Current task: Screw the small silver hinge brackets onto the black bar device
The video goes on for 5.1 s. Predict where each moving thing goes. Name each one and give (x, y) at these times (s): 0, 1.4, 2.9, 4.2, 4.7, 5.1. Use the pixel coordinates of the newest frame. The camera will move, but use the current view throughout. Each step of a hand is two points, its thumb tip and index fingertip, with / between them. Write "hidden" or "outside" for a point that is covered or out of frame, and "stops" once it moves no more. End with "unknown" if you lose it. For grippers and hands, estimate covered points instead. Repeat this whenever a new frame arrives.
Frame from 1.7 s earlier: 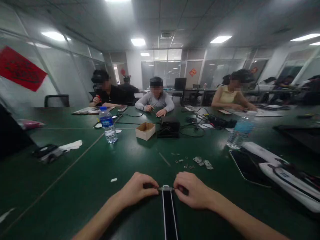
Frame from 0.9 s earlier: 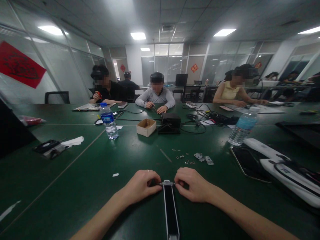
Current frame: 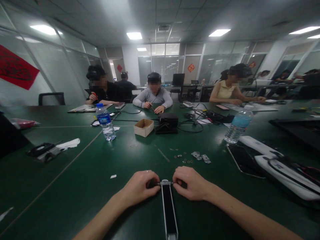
left hand: (159, 187)/(159, 185) (158, 189)/(159, 184) (167, 198)/(170, 199) (154, 188)/(156, 186) (157, 188)/(159, 185) (157, 188)/(159, 184)
right hand: (175, 185)/(176, 187) (186, 164)/(187, 166) (173, 193)/(172, 195) (176, 185)/(175, 185) stops

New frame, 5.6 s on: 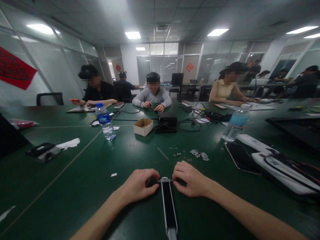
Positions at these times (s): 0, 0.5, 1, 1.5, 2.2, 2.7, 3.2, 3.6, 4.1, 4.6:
right hand: (175, 182)/(175, 183) (175, 181)/(174, 182) (175, 182)/(175, 183) (175, 182)/(174, 183) (196, 152)/(197, 156) (190, 158)/(188, 156) (186, 157)/(186, 159) (176, 175)/(175, 178) (179, 180)/(176, 181) (178, 183)/(177, 183)

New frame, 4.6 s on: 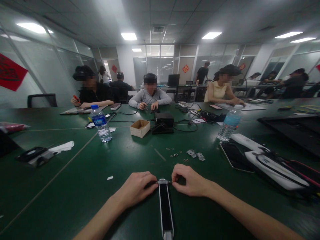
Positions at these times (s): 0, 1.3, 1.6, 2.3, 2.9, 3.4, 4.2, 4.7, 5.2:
right hand: (175, 184)/(174, 184) (173, 185)/(171, 183) (172, 184)/(171, 183) (170, 185)/(169, 183) (170, 185)/(169, 183) (179, 164)/(175, 161) (183, 159)/(181, 161) (185, 163)/(183, 163) (179, 170)/(177, 172)

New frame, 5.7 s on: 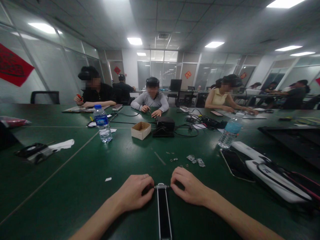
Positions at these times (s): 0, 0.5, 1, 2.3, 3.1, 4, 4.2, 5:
right hand: (173, 185)/(172, 187) (175, 189)/(173, 188) (173, 187)/(172, 188) (183, 166)/(181, 166) (182, 166)/(181, 166) (183, 169)/(183, 170) (180, 175)/(180, 175) (172, 191)/(171, 188)

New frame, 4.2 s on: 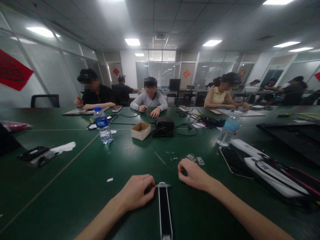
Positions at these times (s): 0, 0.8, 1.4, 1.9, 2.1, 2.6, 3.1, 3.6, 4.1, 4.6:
small silver hinge bracket: (190, 157) (190, 157) (190, 157) (189, 158) (187, 156) (158, 182) (148, 185) stops
small silver hinge bracket: (201, 161) (201, 161) (201, 161) (201, 161) (201, 161) (201, 161) (201, 161) (201, 161) (201, 161) (192, 170)
left hand: (153, 189)/(154, 190) (153, 189)/(154, 190) (154, 188)/(154, 190) (151, 188)/(153, 187) (151, 184)/(153, 182) (158, 179)/(159, 178) (151, 180)/(150, 180) (152, 183)/(151, 185) (151, 189)/(154, 186) (153, 190)/(154, 190)
right hand: (180, 173)/(180, 174) (172, 189)/(171, 187) (179, 169)/(178, 169) (192, 155)/(190, 156) (191, 155)/(188, 153) (168, 186)/(164, 184) (172, 188)/(171, 190) (171, 189)/(171, 189) (171, 189)/(172, 187) (198, 158)/(199, 160)

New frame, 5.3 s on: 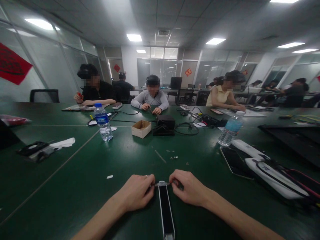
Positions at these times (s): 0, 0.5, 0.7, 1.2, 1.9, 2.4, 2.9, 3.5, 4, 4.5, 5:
tiny metal ring nut: (187, 163) (187, 163) (187, 163) (187, 163) (186, 162) (174, 170) (171, 178) (171, 180) (170, 180) hidden hidden
left hand: (153, 188)/(153, 189) (153, 188)/(154, 189) (153, 188)/(153, 189) (154, 187)/(154, 189) (154, 183)/(155, 183) stops
right hand: (175, 185)/(170, 185) (174, 190)/(168, 181) (174, 187)/(168, 178) (174, 188)/(167, 183) (185, 162)/(184, 160) (177, 171)/(174, 173) (174, 182)/(171, 180) (173, 181)/(171, 181) (172, 181)/(171, 181) (172, 184)/(171, 181) (174, 164)/(172, 162)

